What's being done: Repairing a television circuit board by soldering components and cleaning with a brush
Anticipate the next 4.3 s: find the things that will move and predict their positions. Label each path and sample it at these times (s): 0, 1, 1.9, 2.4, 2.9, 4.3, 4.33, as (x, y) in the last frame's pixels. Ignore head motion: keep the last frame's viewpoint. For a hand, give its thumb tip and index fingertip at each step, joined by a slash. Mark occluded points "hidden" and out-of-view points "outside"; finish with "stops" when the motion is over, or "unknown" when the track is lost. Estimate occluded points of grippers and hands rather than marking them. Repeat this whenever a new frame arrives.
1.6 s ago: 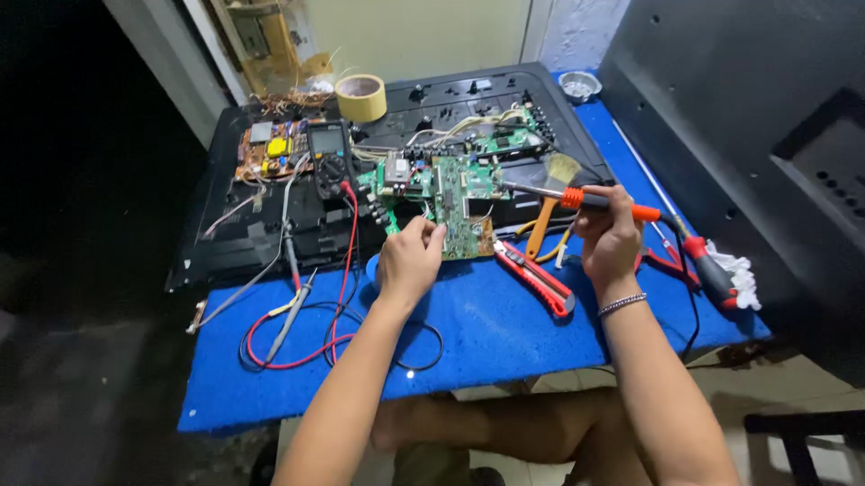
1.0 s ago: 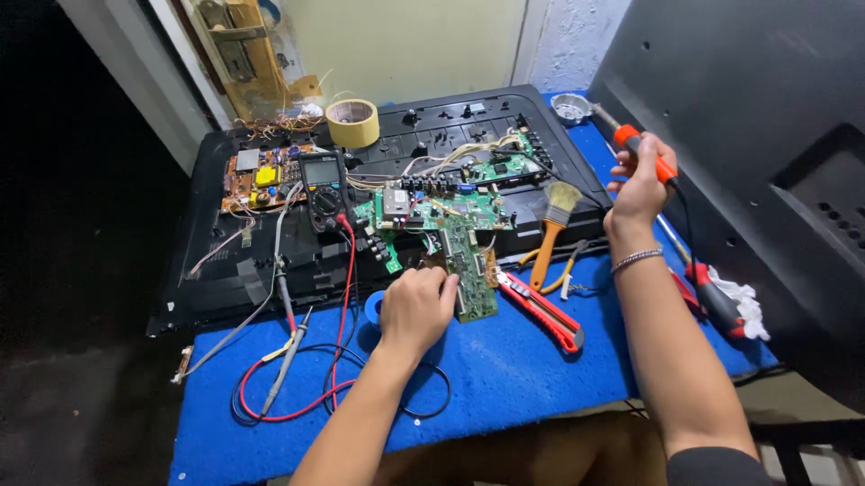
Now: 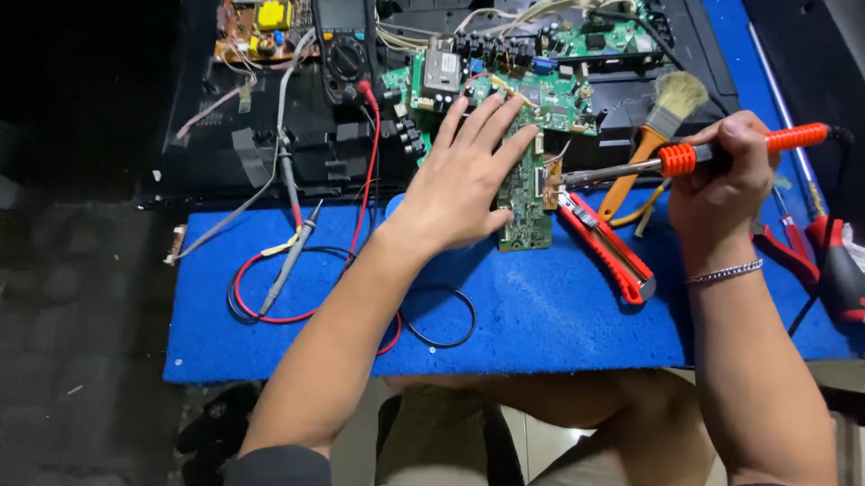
orange-handled soldering iron: (689, 158) (662, 171) stops
right hand: (729, 129)/(708, 146) (695, 144)/(682, 154) (693, 154)/(676, 165) stops

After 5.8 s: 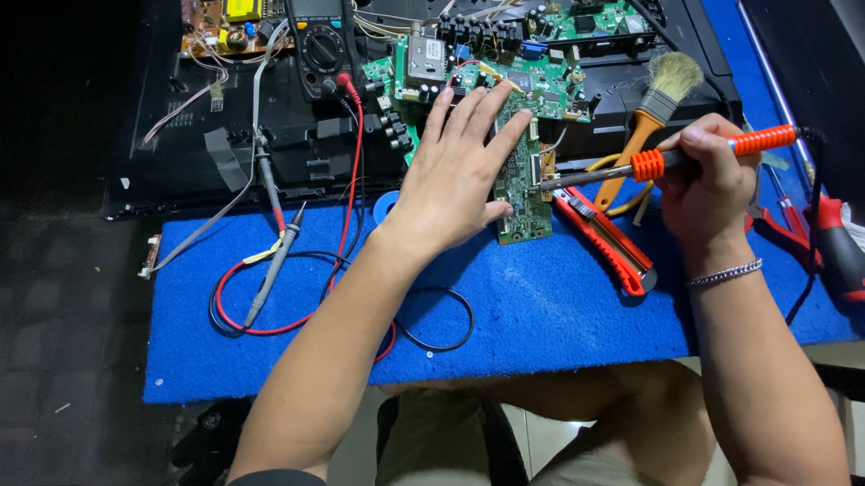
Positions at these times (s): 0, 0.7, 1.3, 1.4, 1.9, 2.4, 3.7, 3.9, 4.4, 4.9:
orange-handled soldering iron: (661, 162) (660, 162) (660, 163) (660, 163) (661, 163) (661, 162) (665, 164) (665, 167) (663, 173) (680, 166)
right hand: (691, 135)/(674, 147) (689, 138)/(673, 148) (689, 139)/(674, 148) (689, 137)/(672, 149) (689, 137)/(672, 148) (689, 137)/(673, 149) (696, 139)/(682, 150) (695, 139)/(684, 151) (696, 146)/(683, 157) (720, 143)/(710, 155)

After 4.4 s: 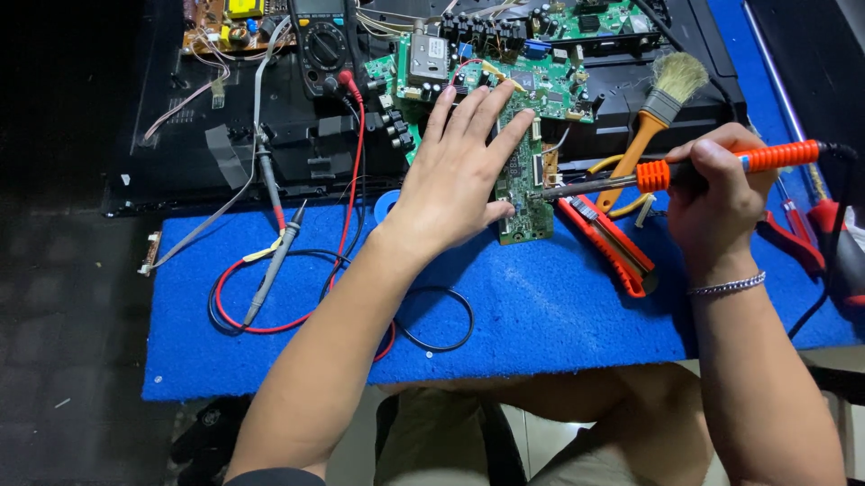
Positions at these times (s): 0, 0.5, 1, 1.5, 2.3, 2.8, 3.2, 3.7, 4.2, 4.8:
orange-handled soldering iron: (668, 174) (685, 167) (732, 175) (707, 199) (687, 205) (671, 213) (666, 216) stops
blue solder wire spool: (385, 207) (385, 207) (395, 208) (405, 210) (487, 217) (504, 219) stops
left hand: (507, 211)/(529, 113) (507, 211)/(529, 113) (458, 202)/(426, 148) (422, 238)/(403, 176) (510, 213)/(495, 201) (511, 207)/(503, 202) (510, 211)/(503, 200) stops
right hand: (701, 148)/(687, 158) (725, 144)/(716, 157) (785, 164)/(755, 169) (751, 183)/(721, 187) (731, 191)/(702, 196) (704, 197)/(684, 202) (697, 200)/(679, 204) (693, 203)/(674, 205) stops

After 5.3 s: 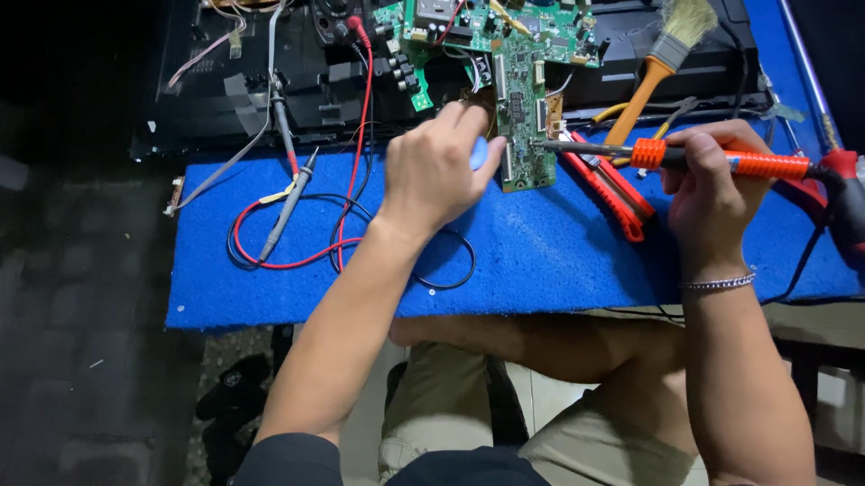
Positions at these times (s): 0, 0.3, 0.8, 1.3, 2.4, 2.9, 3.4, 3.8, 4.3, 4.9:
orange-handled soldering iron: (665, 155) (665, 154) (665, 153) (666, 151) (667, 149) (668, 146) (669, 137) (671, 121) stops
blue solder wire spool: (477, 153) (450, 156) (409, 161) stops
left hand: (504, 139)/(474, 135) (487, 155)/(453, 129) (522, 175)/(502, 110) stops
right hand: (692, 136)/(675, 145) (693, 134)/(676, 142) (693, 134)/(678, 141) (691, 133)/(676, 139) (696, 132)/(678, 139) (696, 126)/(676, 134) (698, 117)/(677, 129) (699, 97)/(685, 112) stops

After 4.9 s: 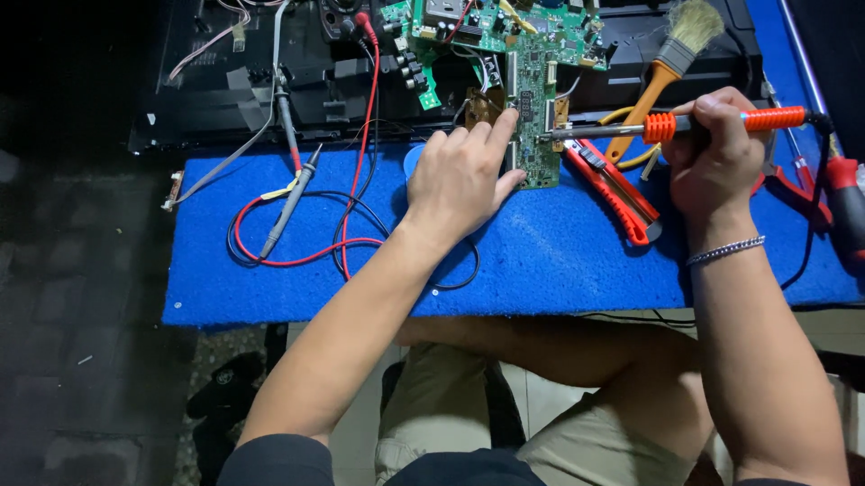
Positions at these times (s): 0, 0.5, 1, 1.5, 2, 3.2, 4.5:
right hand: (702, 102)/(690, 118) (701, 103)/(691, 119) (702, 104)/(688, 119) (701, 104)/(693, 119) (708, 105)/(695, 119) (701, 119)/(680, 128) (699, 120)/(680, 128)

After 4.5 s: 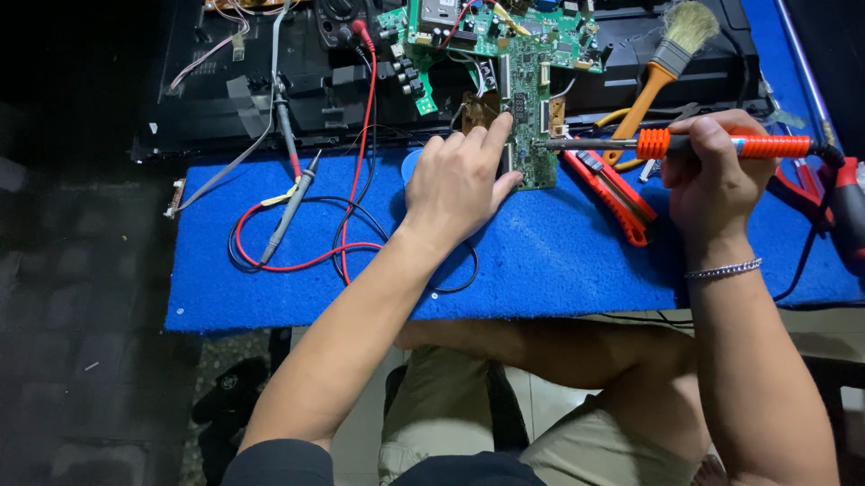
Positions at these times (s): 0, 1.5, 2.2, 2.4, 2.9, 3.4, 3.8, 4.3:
orange-handled soldering iron: (669, 143) (669, 143) (669, 143) (669, 142) outside outside outside outside
left hand: (520, 179)/(504, 115) (519, 179)/(503, 115) (520, 179)/(503, 115) (519, 178)/(504, 115) (518, 179)/(505, 112) (525, 180)/(510, 115) (517, 176)/(501, 113) (386, 150)/(366, 105)
right hand: (696, 121)/(677, 130) (698, 119)/(677, 128) (696, 119)/(677, 127) (698, 119)/(677, 128) outside outside outside (661, 215)/(651, 198)

